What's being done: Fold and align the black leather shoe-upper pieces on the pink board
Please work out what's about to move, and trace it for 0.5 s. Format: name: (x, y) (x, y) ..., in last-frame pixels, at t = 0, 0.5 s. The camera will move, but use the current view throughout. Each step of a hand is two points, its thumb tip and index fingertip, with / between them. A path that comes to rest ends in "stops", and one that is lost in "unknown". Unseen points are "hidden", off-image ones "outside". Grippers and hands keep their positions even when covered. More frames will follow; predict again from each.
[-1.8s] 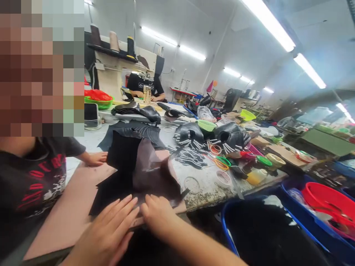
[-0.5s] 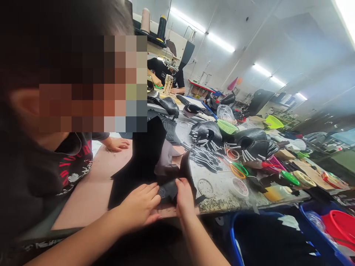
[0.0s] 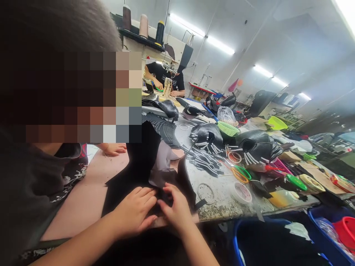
left hand: (153, 215)/(155, 204) (154, 205)/(155, 200)

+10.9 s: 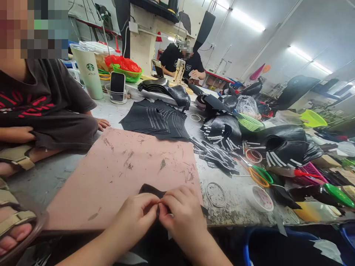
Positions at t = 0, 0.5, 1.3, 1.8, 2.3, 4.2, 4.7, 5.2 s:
black leather shoe upper: (159, 233) (154, 234) (150, 223) (154, 220) (157, 214) (156, 205) (159, 174) (161, 150)
narrow black leather strip: (160, 202) (172, 212) (160, 189) (153, 191) (165, 195) hidden hidden hidden
left hand: (158, 205)/(162, 213) (148, 195)/(144, 197) (135, 214)/(147, 209) (140, 222)/(148, 210) (138, 218)/(149, 209) (148, 207)/(148, 205) unknown
right hand: (165, 202)/(162, 208) (215, 215)/(215, 231) (165, 187)/(168, 193) (157, 190)/(159, 193) (176, 197)/(176, 194) unknown

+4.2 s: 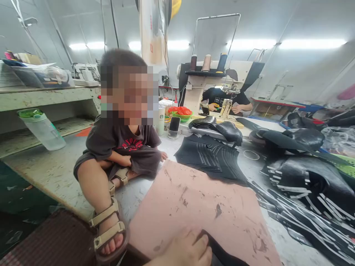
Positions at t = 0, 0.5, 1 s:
black leather shoe upper: (221, 256) (221, 216) (221, 186)

